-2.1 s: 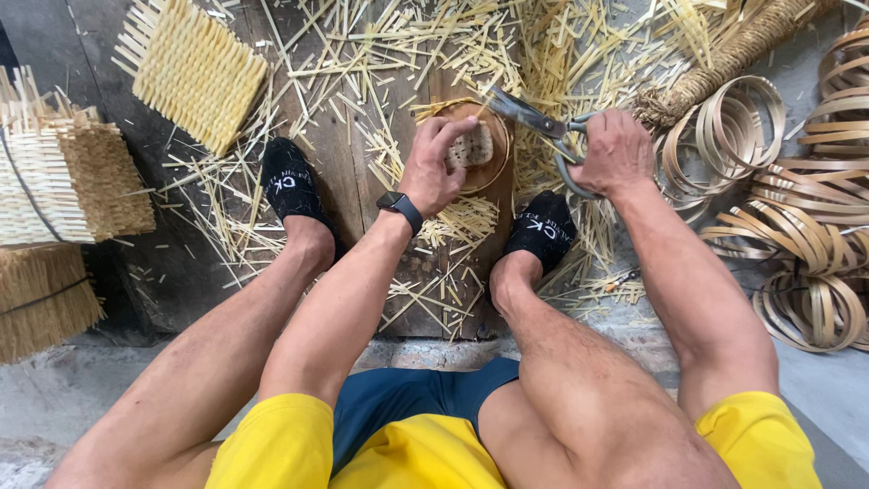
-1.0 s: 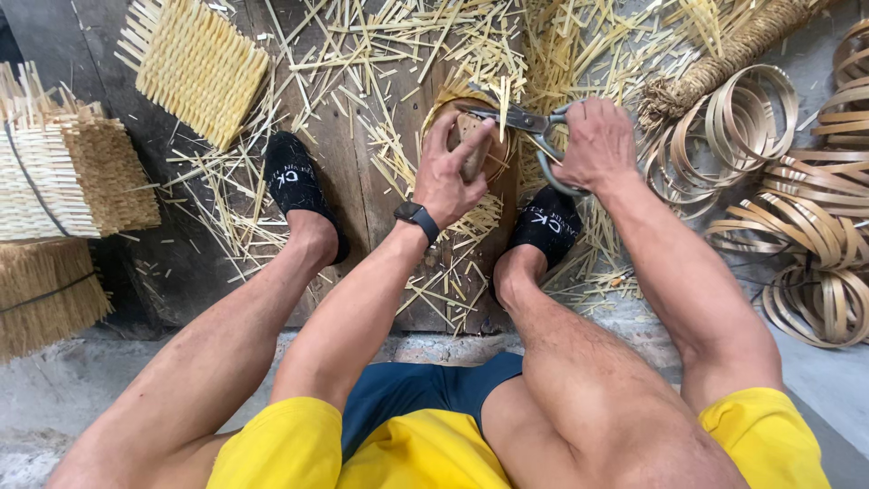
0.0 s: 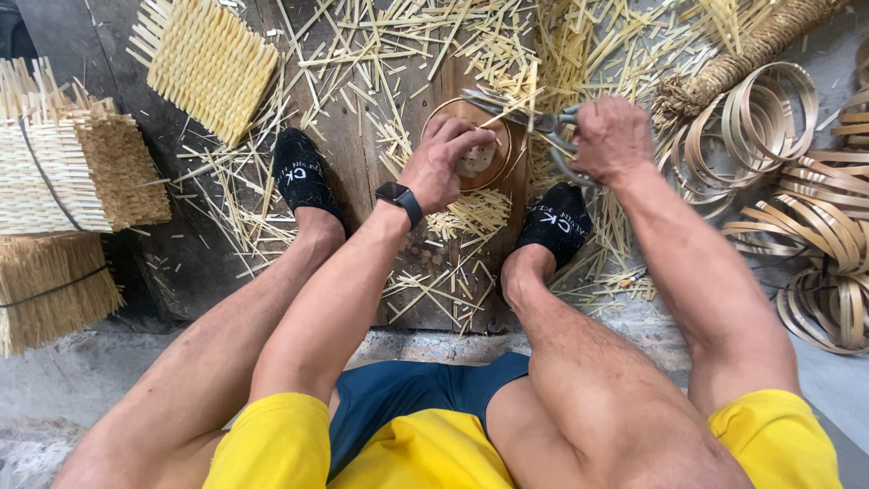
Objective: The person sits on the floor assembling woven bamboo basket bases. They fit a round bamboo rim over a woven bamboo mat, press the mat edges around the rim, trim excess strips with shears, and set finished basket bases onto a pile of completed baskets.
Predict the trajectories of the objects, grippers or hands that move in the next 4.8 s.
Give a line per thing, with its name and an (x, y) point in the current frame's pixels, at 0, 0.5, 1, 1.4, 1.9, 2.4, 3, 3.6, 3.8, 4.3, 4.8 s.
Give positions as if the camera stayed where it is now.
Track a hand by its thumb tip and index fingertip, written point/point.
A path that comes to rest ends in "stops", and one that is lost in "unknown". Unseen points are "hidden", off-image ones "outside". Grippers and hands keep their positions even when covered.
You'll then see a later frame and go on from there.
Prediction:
large metal shears: (546, 124) (542, 128) (615, 92) stops
round wooden mold with handle: (470, 145) (468, 148) (479, 147) (488, 164) (484, 151) (479, 157) (499, 178) (497, 179) (504, 164) (500, 153) (533, 153)
round woven bamboo basket: (467, 144) (466, 147) (478, 147) (486, 148) (481, 153) (478, 156) (475, 151) (481, 144) (488, 130) (495, 126) outside
left hand: (450, 171)/(489, 138) (463, 184)/(489, 151) (476, 133)/(453, 85) (479, 125)/(483, 112) (450, 149)/(454, 154) (455, 165)/(456, 166) (466, 172)/(474, 135) (471, 155)/(471, 136) (476, 145)/(476, 128) (480, 120)/(481, 118) outside
right hand: (584, 131)/(595, 133) (569, 142)/(592, 131) (607, 133)/(647, 99) (519, 146)/(524, 136) (521, 159)/(518, 161) (514, 166)/(512, 167) (519, 153)/(514, 137) (506, 160)/(518, 131) (479, 194)/(507, 148) (486, 169)/(503, 159) (546, 160)/(537, 159)

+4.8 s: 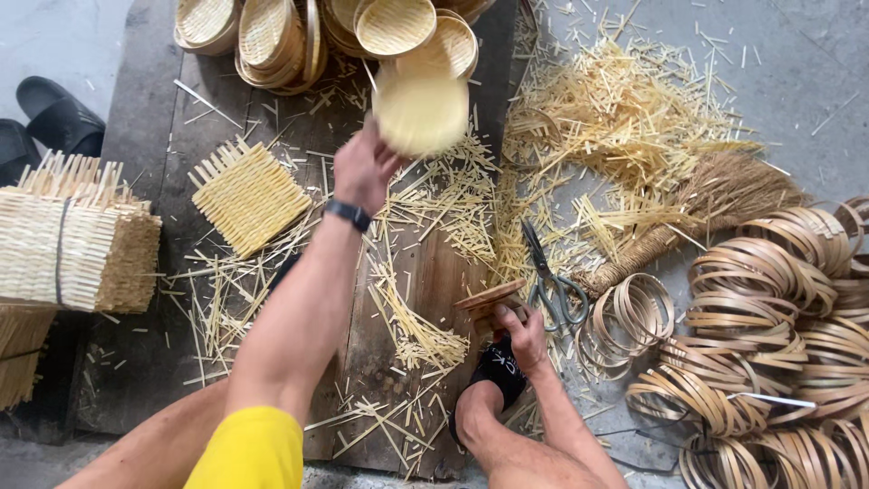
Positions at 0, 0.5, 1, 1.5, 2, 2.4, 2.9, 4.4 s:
round wooden mold with handle: (493, 302) (451, 304) (430, 286) (430, 286) (430, 286) (430, 286) hidden hidden
round woven bamboo basket: (421, 109) outside stops
woven bamboo mat: (251, 198) (251, 198) (261, 197) (258, 195) (260, 204) (382, 210) (431, 285) (435, 296)
left hand: (363, 121)/(385, 124) (429, 281)/(432, 279) (297, 238)/(262, 185) (275, 242)/(259, 229) (239, 222)/(236, 225) (344, 259)/(350, 252) (404, 288)/(386, 265) (379, 243)/(338, 214)
right hand: (501, 309)/(493, 310) (485, 296)/(468, 283) (458, 318)/(458, 324) (462, 326)/(460, 329) (460, 329)/(461, 329) (491, 297)/(476, 296) (458, 291)/(465, 288) (628, 347)/(626, 341)

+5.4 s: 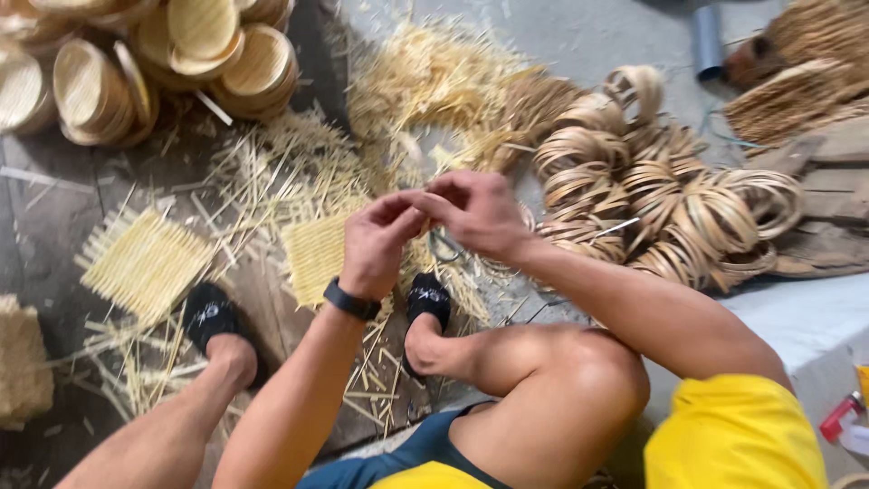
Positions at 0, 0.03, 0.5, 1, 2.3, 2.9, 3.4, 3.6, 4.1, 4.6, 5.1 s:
woven bamboo mat: (326, 258) (326, 258) (326, 258) (326, 258) (326, 258) (326, 258) (326, 258) (326, 258) (326, 258) (326, 258) (343, 247)
round bamboo rim: (424, 187) (417, 183) (374, 251) (381, 282) (341, 247) (330, 237) (341, 260) stops
left hand: (415, 206)/(416, 190) (413, 207)/(413, 191) (361, 205)/(356, 190) (307, 173)/(334, 229) (289, 203)/(276, 236) (279, 214)/(283, 215) (302, 261)/(304, 255) (301, 262)/(303, 256) (303, 257)/(300, 254) (305, 258)/(304, 253) (325, 230)/(322, 217)
right hand: (421, 201)/(428, 189) (418, 196)/(425, 189) (372, 202)/(382, 202) (342, 235)/(349, 229) (357, 194)/(383, 222) (367, 213)/(367, 211) (368, 245)/(367, 232) (369, 244)/(369, 233) (370, 243)/(369, 232) (372, 245)/(372, 237) (360, 255)/(371, 261)

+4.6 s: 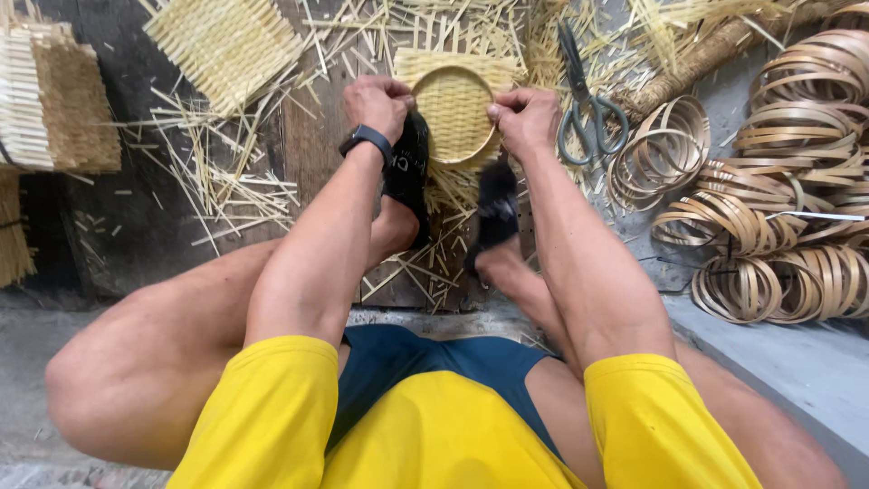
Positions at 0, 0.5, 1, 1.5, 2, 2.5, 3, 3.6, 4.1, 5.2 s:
large metal shears: (581, 95) (581, 95) (581, 95) (581, 95) (581, 95) (577, 100) (578, 143) (547, 123) (537, 115) (539, 120)
round wooden mold with handle: hidden hidden hidden (453, 147) (455, 112) (444, 108) (473, 110) (464, 118) stops
woven bamboo mat: (455, 106) (464, 109) (461, 89) (454, 94) (455, 80) (445, 92) (477, 96) (468, 106) stops
round bamboo rim: (452, 114) (456, 111) (455, 89) (454, 88) (452, 82) (447, 102) (478, 102) stops
left hand: (407, 97)/(408, 90) (446, 70)/(449, 49) (463, 21)/(461, 27) (467, 23)/(458, 34) (469, 56)/(466, 29) (440, 139)/(435, 102) (490, 137)/(501, 106) (485, 137)/(475, 91) (478, 149)/(490, 110) (487, 151)/(488, 103)
right hand: (492, 110)/(497, 99) (475, 119)/(485, 132) (448, 142)/(447, 166) (482, 61)/(490, 72) (649, 37)/(670, 36) (576, 147)/(604, 115) (562, 152)/(586, 160) (556, 136)/(578, 130) (550, 146)/(575, 127) (564, 132)/(579, 128)

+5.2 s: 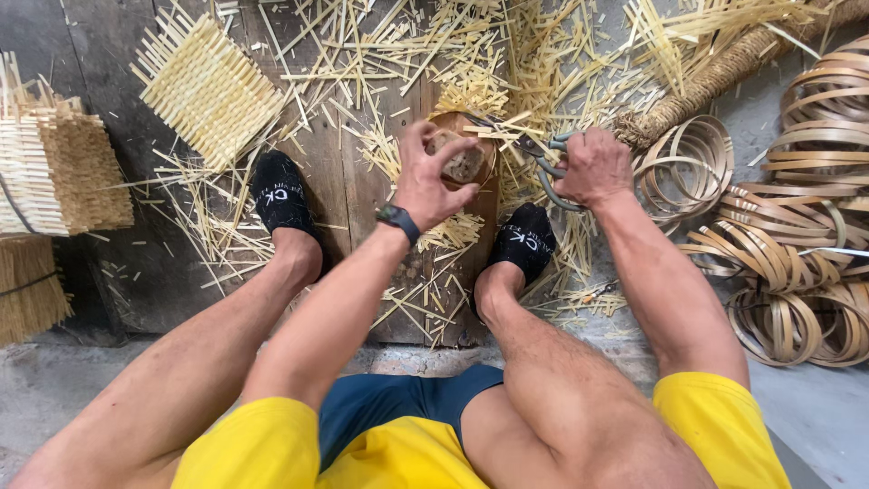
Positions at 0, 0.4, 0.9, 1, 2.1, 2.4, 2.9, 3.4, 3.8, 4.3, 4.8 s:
large metal shears: (535, 148) (537, 144) (538, 146) (536, 142) (532, 138) (563, 140) (557, 149) (572, 129) stops
round wooden mold with handle: (459, 152) (457, 152) (454, 147) (455, 146) (458, 154) (461, 147) (461, 149) (467, 176) (460, 179) (456, 170) (483, 178)
woven bamboo mat: (458, 145) (456, 145) (453, 140) (453, 139) (458, 152) (461, 145) (461, 147) (471, 159) (462, 179) (457, 170) (467, 158)
round bamboo rim: (458, 148) (456, 148) (453, 142) (453, 142) (458, 152) (461, 145) (461, 147) (471, 159) (462, 179) (457, 170) (467, 158)
left hand: (474, 190)/(470, 144) (461, 184)/(480, 161) (472, 179)/(447, 122) (471, 177)/(452, 123) (453, 184)/(477, 154) (474, 179)/(455, 122) (482, 180)/(451, 125) (473, 132)/(475, 123) (449, 136)/(450, 136) (433, 192)/(440, 190) (474, 162)/(455, 152)
right hand: (564, 159)/(580, 155) (562, 158)/(578, 154) (565, 158)/(579, 154) (550, 166)/(579, 152) (555, 155)/(576, 160) (560, 163)/(588, 147) (559, 168)/(584, 172) (498, 163)/(501, 149) (493, 172)/(493, 168) (486, 181)/(493, 184) (469, 190)/(488, 187)

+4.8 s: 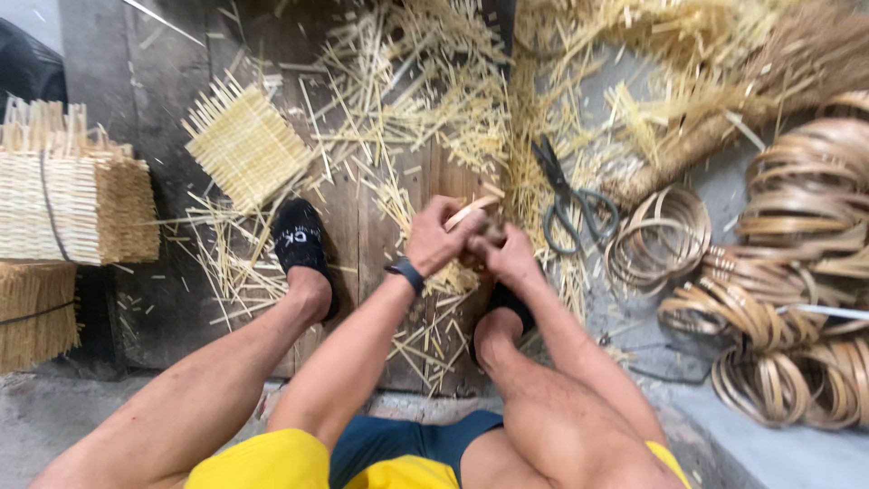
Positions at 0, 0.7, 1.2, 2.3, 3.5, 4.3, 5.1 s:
round wooden mold with handle: (483, 231) (486, 232) (484, 229) (461, 219) hidden hidden hidden
woven bamboo mat: (470, 212) (416, 211) outside stops
round bamboo rim: (470, 212) (416, 211) outside stops
woven bamboo mat: (247, 147) (247, 147) (247, 147) (229, 128) (451, 217) (457, 222) (457, 222)
round bamboo rim: hidden hidden hidden hidden hidden (656, 245) (468, 225)
left hand: (476, 215)/(459, 206) (412, 159)/(413, 169) (440, 132)/(447, 154) (219, 150)/(229, 143) (413, 218)/(405, 211) (385, 175)/(366, 158) (402, 136)/(434, 195)
right hand: (471, 241)/(488, 239) (495, 237)/(492, 242) (496, 229)/(490, 238) (497, 235)/(489, 243) (479, 222)/(493, 216) (697, 220)/(695, 212) (467, 193)/(476, 159)

